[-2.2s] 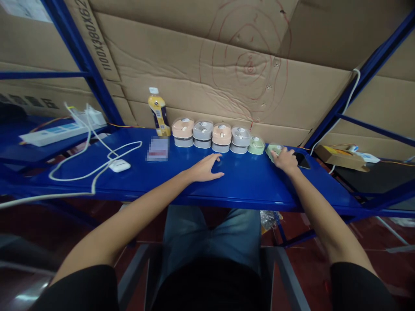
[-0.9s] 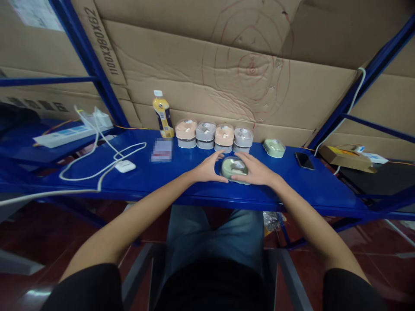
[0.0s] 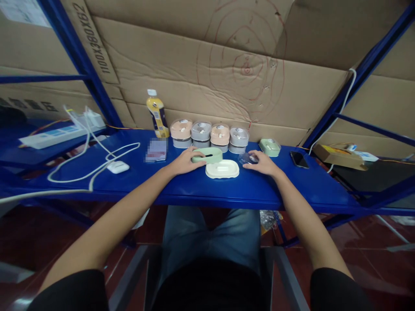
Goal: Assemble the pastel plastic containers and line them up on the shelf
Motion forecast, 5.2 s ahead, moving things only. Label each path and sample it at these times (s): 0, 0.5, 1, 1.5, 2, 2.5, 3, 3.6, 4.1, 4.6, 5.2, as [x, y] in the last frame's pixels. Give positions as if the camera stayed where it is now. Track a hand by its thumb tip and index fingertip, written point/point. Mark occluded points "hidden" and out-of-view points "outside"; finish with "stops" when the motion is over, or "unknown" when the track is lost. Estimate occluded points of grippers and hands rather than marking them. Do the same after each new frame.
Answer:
green soap box: [208, 155] [223, 164] [222, 164] [223, 168] [256, 152] [255, 149] [253, 145] stops
grey soap box: [239, 136] [239, 136] [239, 136] [239, 136] [239, 136] [238, 136] [247, 127] [218, 165] [224, 164] [200, 155] [224, 164]
clear plastic lid: [249, 159] [230, 160] [224, 160] [224, 165] hidden hidden hidden hidden hidden hidden hidden
clear plastic lid: hidden hidden hidden hidden hidden hidden hidden [220, 163] [252, 152] [245, 159] [226, 161]
left hand: [209, 163]/[207, 159] [222, 175]/[220, 150] [220, 178]/[219, 147] [220, 179]/[219, 152] [218, 173]/[220, 157] [218, 173]/[220, 159] [219, 169]/[215, 148] [219, 178]/[218, 152] [220, 173]/[222, 167] [199, 162]/[198, 158] [225, 175]/[222, 149]
right hand: [243, 164]/[247, 154] [227, 173]/[225, 151] [217, 174]/[213, 154] [224, 181]/[220, 159] [258, 160]/[261, 151] [234, 142]/[248, 135] [246, 136]/[254, 128] [218, 180]/[216, 156] [243, 155]/[247, 146] [242, 166]/[243, 153] [222, 175]/[217, 155]

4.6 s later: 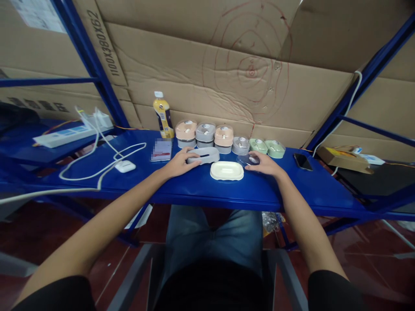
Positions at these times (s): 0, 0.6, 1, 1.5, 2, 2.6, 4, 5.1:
grey soap box: [204, 155] [228, 165] [227, 165] [228, 168] [278, 137] [277, 141] stops
grey soap box: [241, 146] [241, 146] [241, 146] [241, 146] [241, 146] [239, 145] [228, 166] [228, 165]
clear plastic lid: [248, 160] [230, 162] [230, 162] [229, 166] hidden hidden hidden hidden
clear plastic lid: hidden hidden hidden hidden hidden hidden [254, 151] [229, 162]
left hand: [203, 162]/[202, 158] [228, 176]/[225, 150] [225, 177]/[225, 154] [224, 181]/[223, 154] [226, 176]/[224, 157] [226, 176]/[225, 160] [226, 175]/[226, 170] [227, 181]/[223, 150]
right hand: [245, 167]/[246, 154] [225, 175]/[221, 155] [225, 175]/[221, 155] [230, 184]/[226, 158] [272, 140]/[285, 133] [238, 151]/[241, 138] [249, 157]/[252, 149] [224, 177]/[220, 156]

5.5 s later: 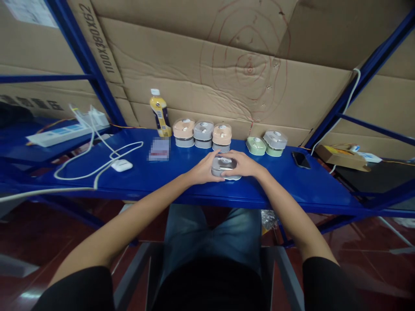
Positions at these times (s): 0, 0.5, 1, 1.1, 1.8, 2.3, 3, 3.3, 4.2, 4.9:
grey soap box: [225, 166] [241, 159] [239, 143] stops
peach soap box: [222, 134] [222, 134] [222, 134] [222, 134] [223, 132] [226, 137] [226, 159] [228, 167] [236, 168] [206, 153]
clear plastic lid: hidden hidden hidden hidden hidden hidden hidden [228, 164] [242, 146] [246, 150]
left hand: [224, 181]/[222, 150] [221, 172]/[221, 154] [221, 167]/[221, 153] [221, 161]/[222, 148] [232, 142]/[236, 136] [231, 148]/[238, 140] [227, 172]/[223, 146] [225, 180]/[231, 157] [234, 180]/[233, 158] [206, 162]/[205, 157]
right hand: [221, 176]/[217, 156] [240, 169]/[248, 156] [247, 149]/[248, 150] [244, 150]/[246, 152] [249, 148]/[248, 151] [241, 142]/[239, 148] [224, 154]/[228, 154] [235, 162]/[245, 151] [233, 147]/[238, 144] unknown

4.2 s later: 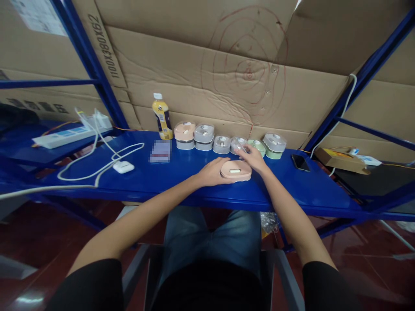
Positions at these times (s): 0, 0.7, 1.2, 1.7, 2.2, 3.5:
peach soap box: [235, 170] [206, 155] [226, 165] stops
clear plastic lid: [242, 149] [245, 152] [248, 155] [231, 162] stops
left hand: [233, 182]/[232, 160] [205, 164]/[205, 159] [223, 174]/[221, 152] [226, 179]/[225, 149] stops

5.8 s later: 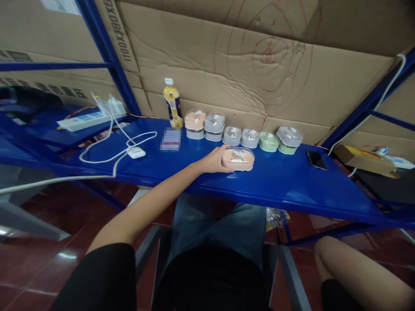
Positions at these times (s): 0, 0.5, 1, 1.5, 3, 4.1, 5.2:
peach soap box: [238, 159] [237, 159] [238, 159] [236, 161] [271, 133] stops
grey soap box: [232, 136] [232, 136] [232, 136] [232, 136] [231, 148] [234, 156] [235, 155]
clear plastic lid: hidden hidden hidden hidden hidden [259, 146] [238, 151]
left hand: [233, 173]/[232, 146] [233, 172]/[231, 146] [233, 173]/[233, 145] [232, 174]/[234, 146] [222, 147]/[222, 141] [233, 165]/[234, 158] [235, 166]/[231, 139]

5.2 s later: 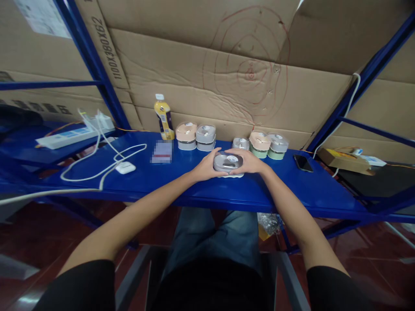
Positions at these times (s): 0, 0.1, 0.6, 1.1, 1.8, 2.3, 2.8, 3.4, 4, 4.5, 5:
grey soap box: [228, 163] [228, 164] [228, 164] [228, 163] [228, 163] [227, 163] [222, 152] [225, 144] stops
grey soap box: [206, 134] [206, 134] [206, 134] [206, 134] [206, 134] [206, 134] [206, 134] [207, 132] [211, 133] [232, 163] [229, 167]
clear plastic lid: hidden hidden hidden hidden hidden hidden hidden hidden hidden [235, 159] [242, 151]
left hand: [227, 175]/[222, 148] [228, 177]/[223, 148] [229, 175]/[223, 149] [223, 176]/[223, 150] [224, 176]/[221, 150] [224, 175]/[223, 153] [228, 162]/[217, 148] [217, 138]/[215, 127] [214, 141]/[213, 127] [221, 168]/[231, 160] [225, 177]/[229, 155]
right hand: [229, 175]/[222, 154] [229, 175]/[221, 155] [230, 175]/[222, 154] [230, 170]/[226, 151] [232, 175]/[227, 152] [231, 171]/[228, 151] [234, 157]/[236, 157] [234, 158]/[235, 160] [239, 153]/[239, 155] [230, 173]/[228, 150] [234, 163]/[233, 144]

